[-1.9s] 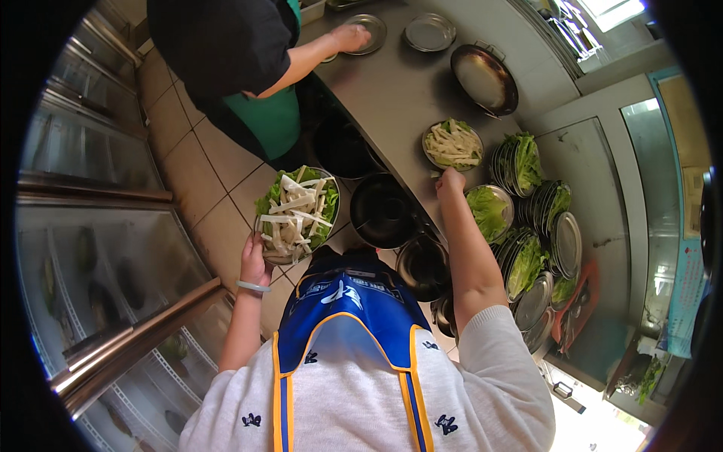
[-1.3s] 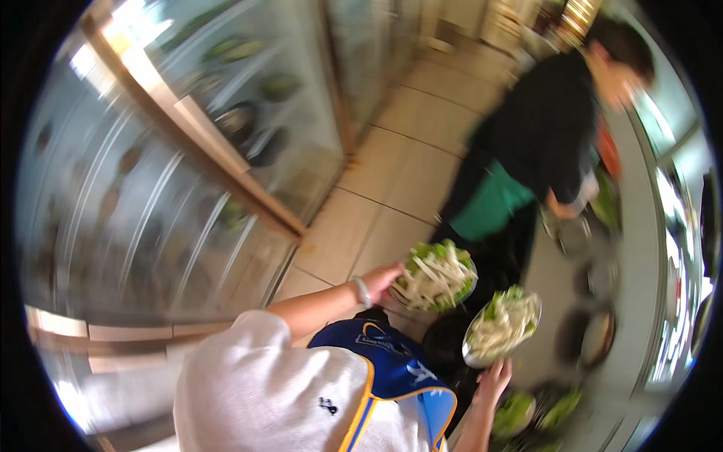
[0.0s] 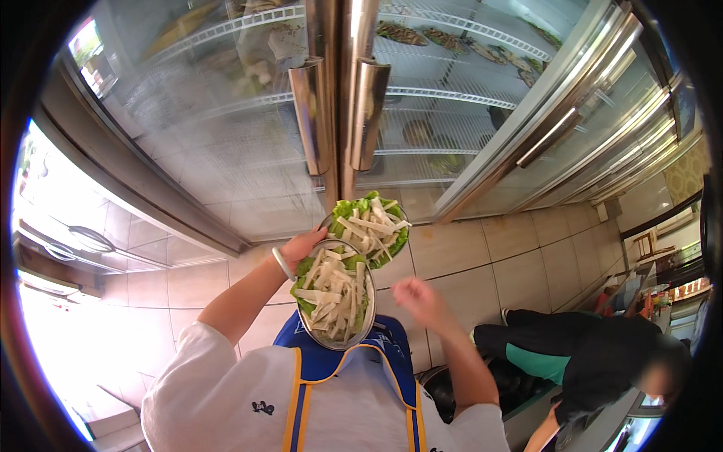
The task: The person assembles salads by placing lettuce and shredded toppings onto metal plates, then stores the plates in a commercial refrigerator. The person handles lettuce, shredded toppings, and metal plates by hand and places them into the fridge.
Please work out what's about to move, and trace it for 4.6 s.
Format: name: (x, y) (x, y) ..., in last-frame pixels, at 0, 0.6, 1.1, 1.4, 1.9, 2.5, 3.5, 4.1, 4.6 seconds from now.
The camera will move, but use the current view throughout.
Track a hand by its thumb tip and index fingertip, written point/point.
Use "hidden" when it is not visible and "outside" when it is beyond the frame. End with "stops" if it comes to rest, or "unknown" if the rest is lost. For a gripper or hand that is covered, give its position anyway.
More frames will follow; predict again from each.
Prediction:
oval plate of lettuce and white strips: (368, 229) (347, 227) (354, 226) (368, 227) (377, 227) (369, 210) (409, 99) (372, 125) (371, 134)
oval plate of lettuce and pale strips: (334, 294) (338, 293) (339, 292) (340, 294) (340, 293) (347, 289) (444, 250) (480, 129) (470, 125)
steel-framed glass fridge door: (458, 107) (508, 98) (530, 117) (583, 168) (580, 330) stops
left hand: (326, 229)/(343, 239) (311, 239)/(326, 239) (315, 236)/(332, 239) (324, 231)/(343, 241) (331, 228)/(350, 240) (322, 220)/(346, 230) (361, 72)/(370, 92) (323, 80)/(326, 91) (325, 86)/(323, 93)
right hand: (398, 288)/(395, 291) (446, 114)/(444, 117) (473, 170)/(473, 170) (527, 259)/(530, 247) (553, 381)/(542, 381) (387, 320)/(385, 321) (490, 297)/(476, 284) (523, 144)/(512, 141) (510, 145)/(512, 136)

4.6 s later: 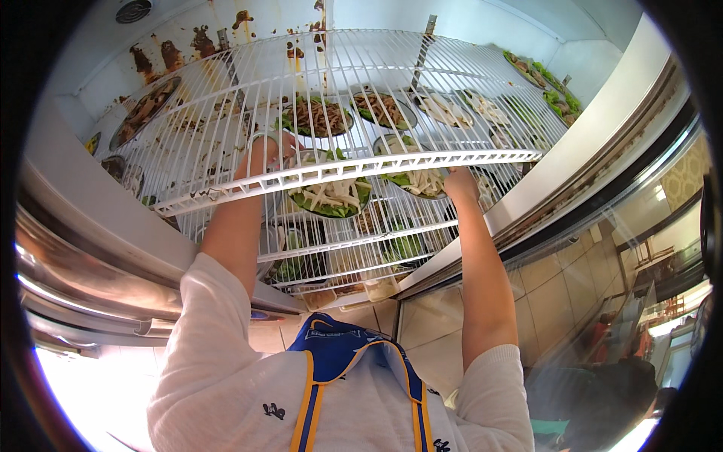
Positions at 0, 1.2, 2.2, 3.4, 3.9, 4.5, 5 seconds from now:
steel-framed glass fridge door: (559, 311) (559, 311) (514, 363) (383, 300) stops
fogged steel-framed glass fridge door: (233, 163) (233, 163) (133, 242) (109, 386) (111, 395) stops
empty oval metal plate: hidden hidden hidden (271, 255) (271, 255) (292, 248) (312, 327)
left hand: (286, 145)/(284, 152) (425, 421)/(447, 414) (211, 327)/(200, 317) (189, 447)/(184, 438) outside (261, 349)/(254, 339) (299, 342)/(296, 327)
right hand: (451, 176)/(452, 169) outside outside (315, 291)/(317, 290) (271, 262)/(281, 258) (315, 244)/(314, 247) (322, 256)/(329, 257)

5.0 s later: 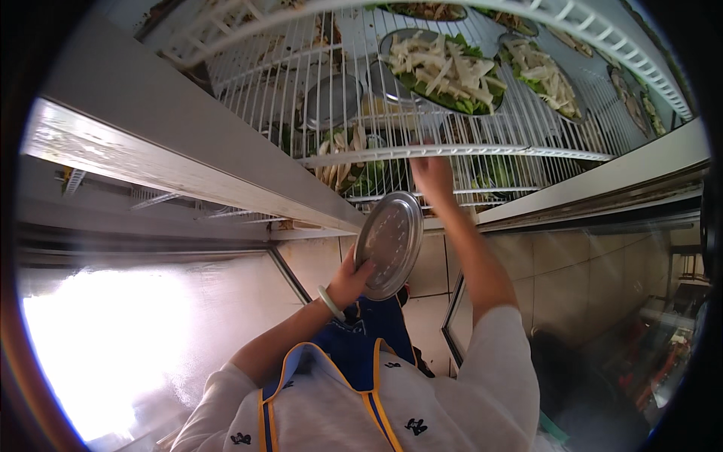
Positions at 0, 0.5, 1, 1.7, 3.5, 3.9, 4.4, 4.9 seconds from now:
empty oval metal plate: (389, 245) (366, 256) (373, 253) (380, 246) (384, 235) (386, 236) (337, 282) (318, 284)
empty oval metal plate: (394, 82) (394, 82) (397, 80) (393, 76) (420, 130) (386, 242) (327, 279) (305, 281)
left hand: (371, 263)/(369, 243) (347, 272)/(353, 261) (353, 266)/(361, 257) (361, 259)/(365, 249) (360, 244)/(374, 241) (360, 253)/(379, 256) (322, 286)/(329, 279) (307, 290)/(310, 281)
right hand: (410, 156)/(418, 158) (408, 102)/(418, 84) (403, 104)/(409, 84) (392, 99)/(411, 83) (421, 160)/(425, 158) (360, 288)/(362, 268) (341, 128)/(340, 110) (352, 124)/(333, 93)

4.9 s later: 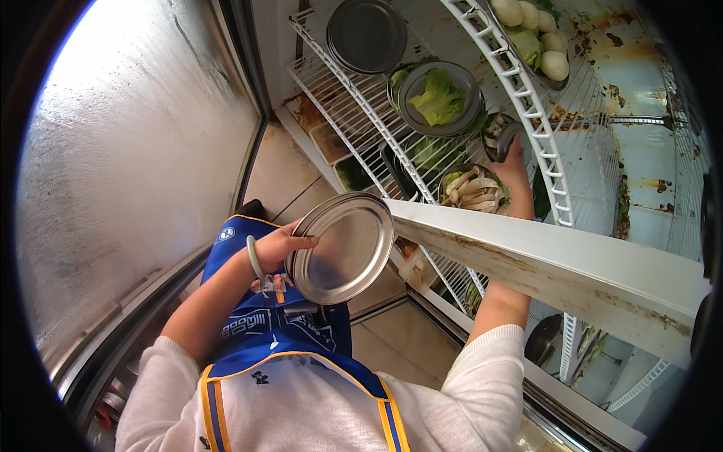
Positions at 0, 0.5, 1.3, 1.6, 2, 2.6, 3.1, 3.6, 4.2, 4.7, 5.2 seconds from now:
empty oval metal plate: (338, 251) (349, 265) (368, 288) (348, 285) (347, 281) (334, 278) (327, 274) (314, 274) (311, 319) (297, 358) (281, 389)
empty oval metal plate: (343, 246) (352, 261) (372, 283) (352, 281) (350, 276) (337, 273) (330, 270) (319, 271) (316, 318) (301, 358) (284, 391)
empty oval metal plate: (511, 139) (557, 191) (342, 306) (330, 298) (329, 295) (324, 288) (315, 288) (304, 284) (301, 329) (286, 363) (270, 390)
oval plate of dark green shredded vegetables: (544, 188) (544, 188) (544, 188) (544, 188) (544, 188) (544, 188) (539, 190) (501, 293) (409, 408) outside outside
left hand: (316, 240)/(324, 230) (332, 239)/(339, 243) (344, 286)/(355, 272) (319, 283)/(333, 266) (317, 281)/(329, 266) (304, 280)/(319, 258) (295, 281)/(311, 256) (286, 266)/(302, 253) (289, 319)/(299, 309) (282, 352)/(288, 346) (272, 384)/(279, 377)
right hand: (494, 161)/(518, 131) (546, 220)/(556, 222) (488, 265)/(481, 263) (510, 188)/(517, 178) (515, 184)/(522, 175) (520, 180)/(527, 174) (526, 183)/(532, 180) (489, 301)/(491, 299) (376, 435)/(383, 430) outside outside

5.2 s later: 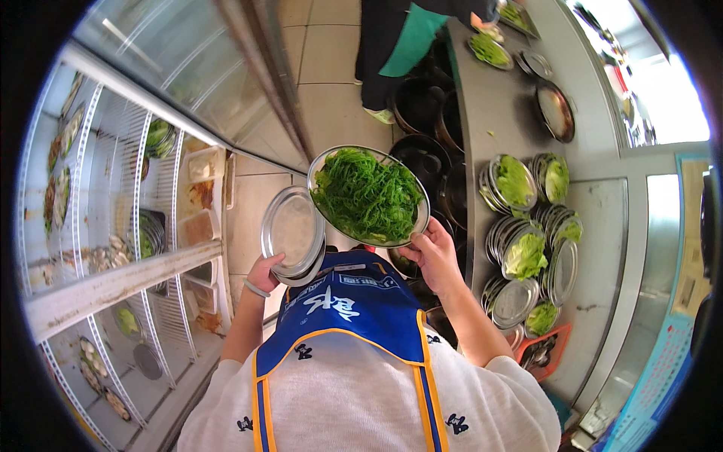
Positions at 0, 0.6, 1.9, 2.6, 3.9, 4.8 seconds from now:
empty oval metal plate: (293, 234) (328, 228) (316, 230) (314, 228) (314, 237) (310, 239)
empty oval metal plate: (293, 231) (328, 224) (316, 227) (315, 224) (314, 234) (309, 235)
empty oval metal plate: (296, 245) (333, 240) (321, 242) (319, 239) (319, 248) (315, 250)
oval plate of dark green shredded vegetables: (368, 195) (440, 188) (443, 175) (444, 164) (455, 144) (443, 133)
left hand: (281, 254)/(283, 244) (316, 253)/(318, 241) (307, 259)/(308, 248) (307, 257)/(308, 244) (307, 266)/(309, 253) (302, 267)/(303, 254)
right hand: (412, 234)/(408, 217) (462, 227)/(461, 214) (465, 212)/(463, 201) (465, 205)/(464, 193) (475, 187)/(477, 175) (470, 167)/(469, 159)

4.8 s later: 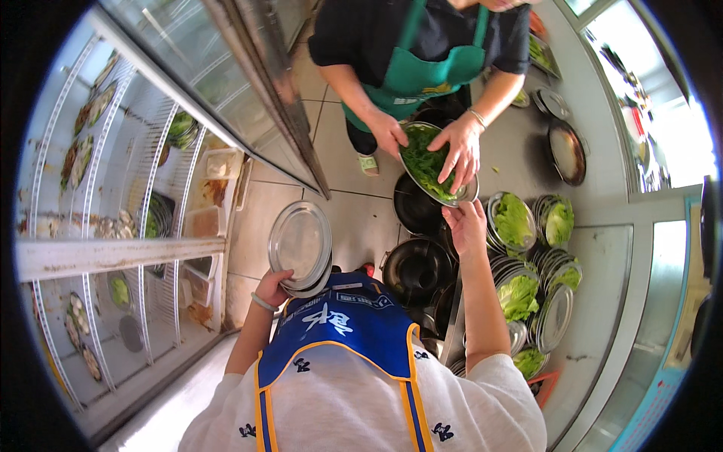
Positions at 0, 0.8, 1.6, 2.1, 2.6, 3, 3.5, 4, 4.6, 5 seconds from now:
empty oval metal plate: (300, 246) (288, 243) (278, 238) (296, 239) (409, 284) (461, 396) (469, 394) hidden hidden hidden
empty oval metal plate: (300, 243) (286, 239) (278, 235) (296, 235) (413, 282) (463, 396) (472, 394) hidden hidden hidden
empty oval metal plate: (304, 258) (291, 253) (283, 249) (297, 250) (400, 292) (451, 398) (465, 392) hidden hidden hidden
oval plate of dark green shredded vegetables: (438, 164) (437, 180) (434, 187) (429, 229) (487, 301) (527, 390) (516, 394) (459, 276) (214, 157) (170, 139)
left hand: (289, 272)/(293, 260) (282, 266)/(287, 256) (273, 261)/(274, 258) (278, 261)/(283, 255) (380, 280)/(392, 275) (445, 388)/(446, 387) (464, 379)/(454, 382) (428, 254)/(428, 246) (130, 195)/(121, 184) (81, 209)/(61, 225)
right hand: (461, 200)/(462, 193) (454, 231)/(460, 213) (448, 242)/(454, 224) (449, 287)/(456, 265) (474, 362)/(486, 343) (492, 428)/(505, 419) (482, 431)/(495, 423) (468, 334)/(479, 311) (240, 176)/(239, 164) (193, 142)/(191, 136)

